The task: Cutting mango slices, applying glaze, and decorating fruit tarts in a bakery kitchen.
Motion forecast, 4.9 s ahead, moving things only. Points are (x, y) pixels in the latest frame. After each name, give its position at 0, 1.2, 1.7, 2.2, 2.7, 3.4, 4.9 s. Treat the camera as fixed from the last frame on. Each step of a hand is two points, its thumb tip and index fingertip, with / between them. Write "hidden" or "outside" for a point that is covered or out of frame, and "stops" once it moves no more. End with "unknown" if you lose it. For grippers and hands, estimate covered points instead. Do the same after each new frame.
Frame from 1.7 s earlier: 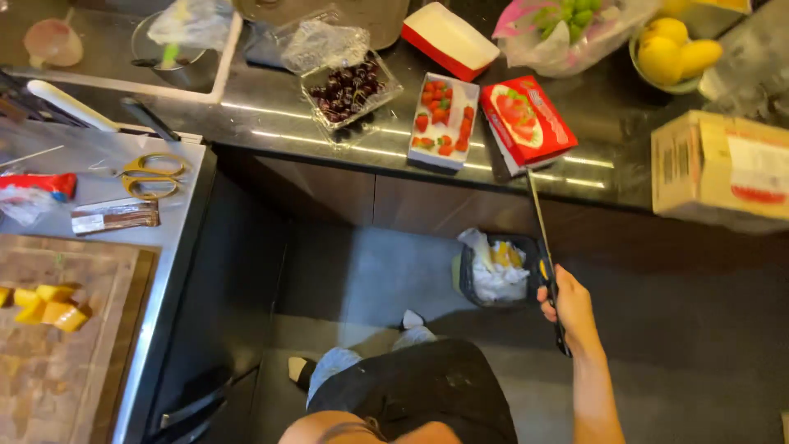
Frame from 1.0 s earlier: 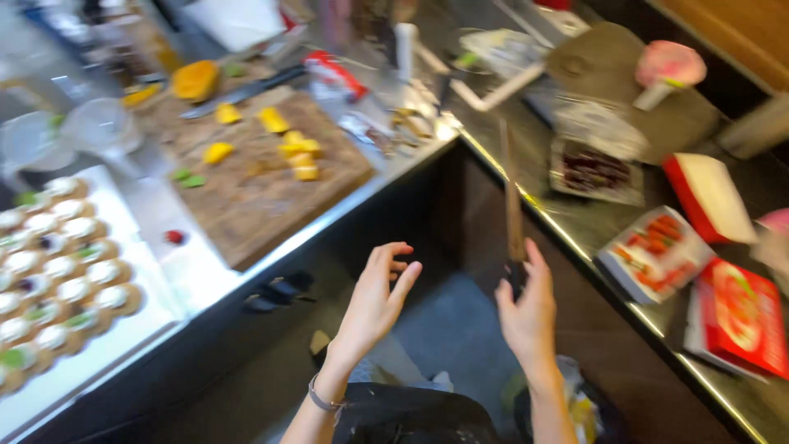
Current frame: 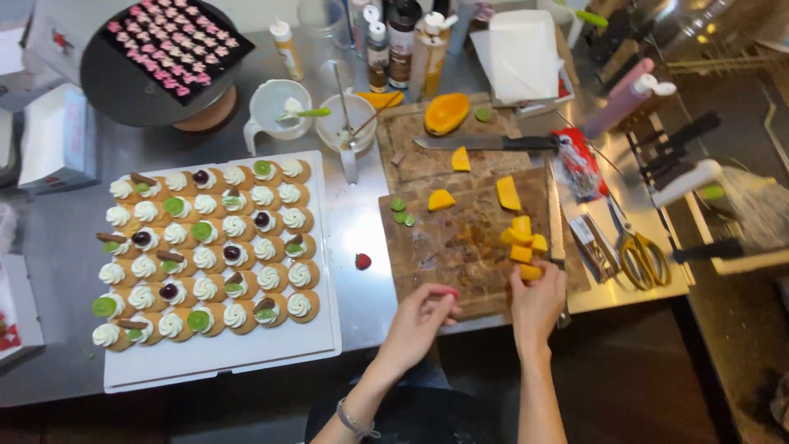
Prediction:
thin wooden glaze brush: (369, 120) (377, 110) (247, 216) (267, 250) (294, 259) (381, 115) (381, 115)
mango cube: (529, 271) (142, 185) (185, 195) (205, 247) (196, 243) (156, 312) (147, 233)
left hand: (449, 299)/(456, 295) (161, 198)/(204, 190) (204, 207)/(234, 191) (218, 250)/(248, 225) (208, 244)/(237, 221) (161, 317)/(181, 294) (9, 332)/(8, 316)
right hand: (516, 266)/(535, 262) (388, 97)/(391, 111) (271, 218)/(284, 220) (281, 248)/(288, 245) (302, 244)/(301, 254) (406, 117)/(409, 128) (166, 235)/(167, 223)

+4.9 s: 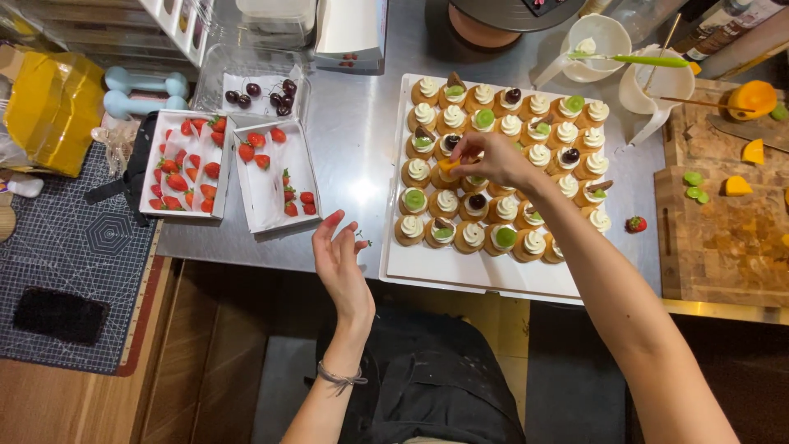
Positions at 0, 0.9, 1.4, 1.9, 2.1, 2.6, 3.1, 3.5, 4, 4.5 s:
thin wooden glaze brush: (697, 104) (697, 104) (697, 104) (697, 104) (697, 104) (697, 104) (697, 104) (691, 126) outside outside
mango cube: (449, 168) (446, 172) (449, 178) (438, 182) stops
mango cube: outside outside outside outside outside outside outside (747, 205) (694, 207) (727, 212)
left hand: (347, 233)/(339, 217) (355, 230)/(348, 213) (360, 231)/(354, 215) (406, 205)/(406, 189) (543, 196)/(550, 188) (784, 276)/(779, 266) outside (755, 198)/(733, 189) (702, 214)/(690, 197) (744, 226)/(729, 197)
right hand: (455, 174)/(456, 162) (453, 179)/(454, 165) (455, 184)/(452, 172) (668, 204)/(655, 196) (727, 299)/(720, 293) outside outside (687, 131)/(692, 119) outside/(759, 85) outside

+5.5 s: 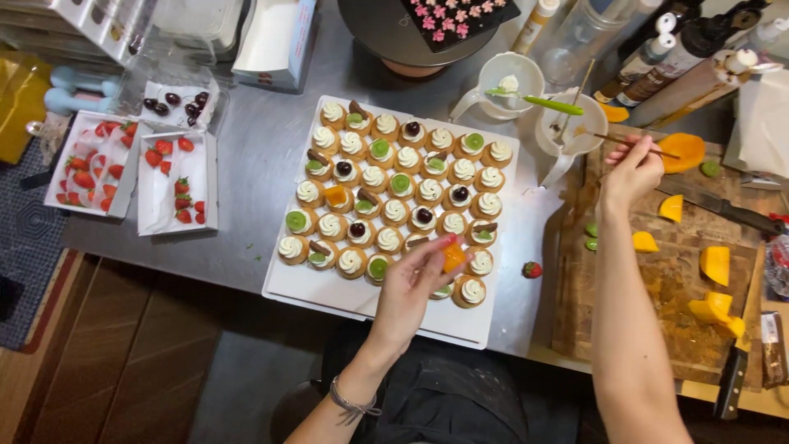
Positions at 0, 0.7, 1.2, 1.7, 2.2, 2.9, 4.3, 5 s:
thin wooden glaze brush: (626, 144) (618, 144) (618, 144) (618, 144) (618, 144) (618, 144) (626, 166) (659, 267)
mango cube: (452, 258) (404, 276) (397, 221) (399, 225) (390, 235) (397, 244) stops
mango cube: (734, 326) (734, 326) (734, 326) (734, 326) (734, 326) (749, 334) (572, 244) (518, 230)
left hand: (441, 255)/(455, 237) (396, 289)/(398, 264) (390, 230)/(388, 212) (390, 235)/(388, 221) (380, 237)/(377, 221) (684, 311)/(687, 287) (617, 249)/(600, 225) (514, 226)/(530, 207)
right hand: (646, 136)/(623, 141) (405, 291)/(404, 265) (401, 232)/(403, 218) (400, 237)/(404, 222) (406, 226)/(414, 214) (737, 349)/(761, 349) (616, 163)/(633, 153) (665, 265)/(630, 261)

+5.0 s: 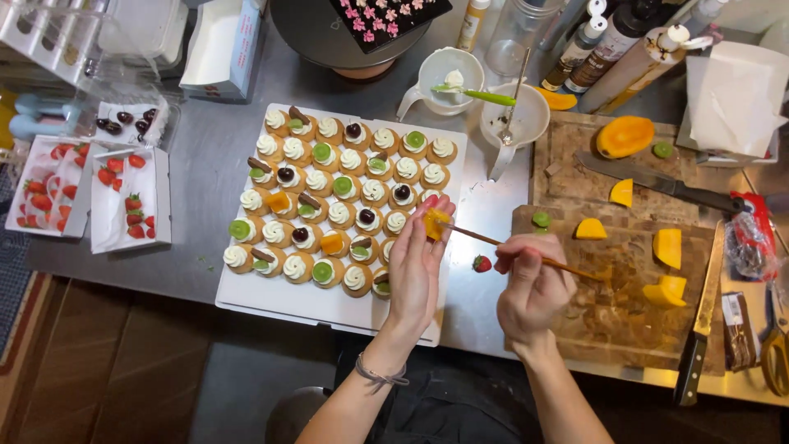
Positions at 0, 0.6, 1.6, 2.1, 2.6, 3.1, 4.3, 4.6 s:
thin wooden glaze brush: (518, 250) (478, 278) (454, 287) (502, 222) (550, 130) stops
mango cube: (436, 223) (373, 246) (391, 220) (387, 212) (384, 261) (380, 294) (409, 208) (408, 210)
left hand: (414, 219)/(435, 200) (360, 240)/(384, 214) (375, 220)/(393, 192) (369, 213)/(387, 186) (367, 261)/(378, 239) (352, 293)/(374, 275) (224, 274)/(230, 255) (227, 272)/(232, 255)
right hand: (533, 248)/(510, 247) (508, 273)/(489, 270) (462, 294)/(457, 274) (534, 232)/(512, 220) (517, 175)/(506, 184) (366, 304)/(388, 282) (407, 219)/(407, 200) (403, 221)/(403, 200)

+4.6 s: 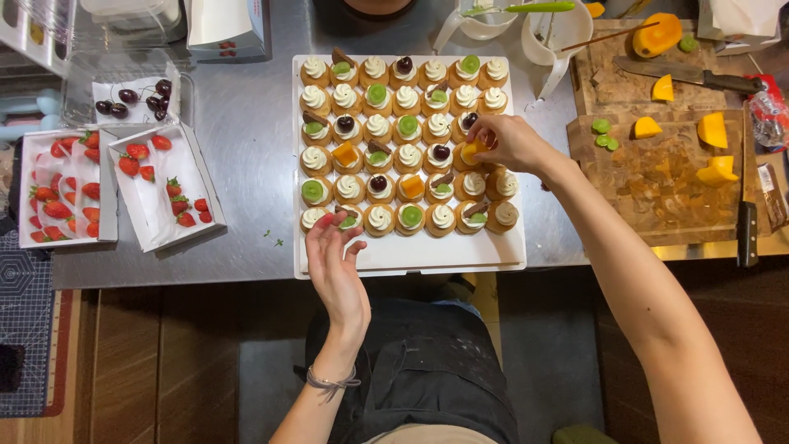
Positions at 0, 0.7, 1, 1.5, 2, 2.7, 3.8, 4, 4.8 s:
thin wooden glaze brush: (602, 38) (602, 38) (602, 38) (602, 38) (602, 38) (589, 47) (567, 186) (661, 83) (590, 57)
mango cube: (722, 176) (722, 176) (722, 176) (729, 183) (738, 177) (540, 181) (448, 155) (433, 131) (359, 93)
left hand: (336, 234)/(333, 217) (332, 240)/(335, 225) (391, 217)/(404, 205) (619, 176)/(619, 169) (676, 176)/(675, 174) (496, 178)/(519, 161) (428, 152)/(453, 133) (413, 136)/(427, 115) (345, 102)/(350, 82)
right hand: (476, 159)/(473, 138) (480, 150)/(484, 124) (654, 174)/(640, 178) (704, 193)/(729, 186) (712, 192)/(728, 174) (610, 27)/(599, 42) (622, 172)/(580, 187) (686, 73)/(651, 76) (367, 105)/(368, 84)

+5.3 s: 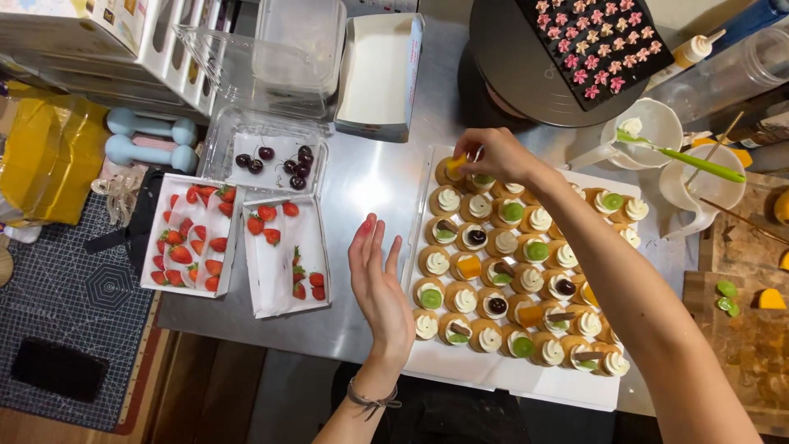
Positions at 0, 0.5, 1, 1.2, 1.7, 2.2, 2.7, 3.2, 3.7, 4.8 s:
thin wooden glaze brush: (742, 220) (742, 220) (742, 220) (742, 220) (742, 220) (742, 220) outside outside outside outside
mango cube: outside outside outside outside outside (707, 348) (694, 337) (713, 351) (720, 364) (540, 240)
left hand: (372, 246)/(371, 222) (375, 250)/(377, 233) (550, 277)/(555, 257) (683, 336)/(683, 316) outside (710, 350)/(704, 333) (708, 354)/(699, 321) (728, 371)/(726, 338) (738, 377)/(735, 347) (538, 254)/(529, 219)
right hand: (463, 169)/(459, 154) (476, 171)/(479, 145) outside outside outside (740, 322)/(725, 310) outside outside outside (547, 252)/(542, 232)

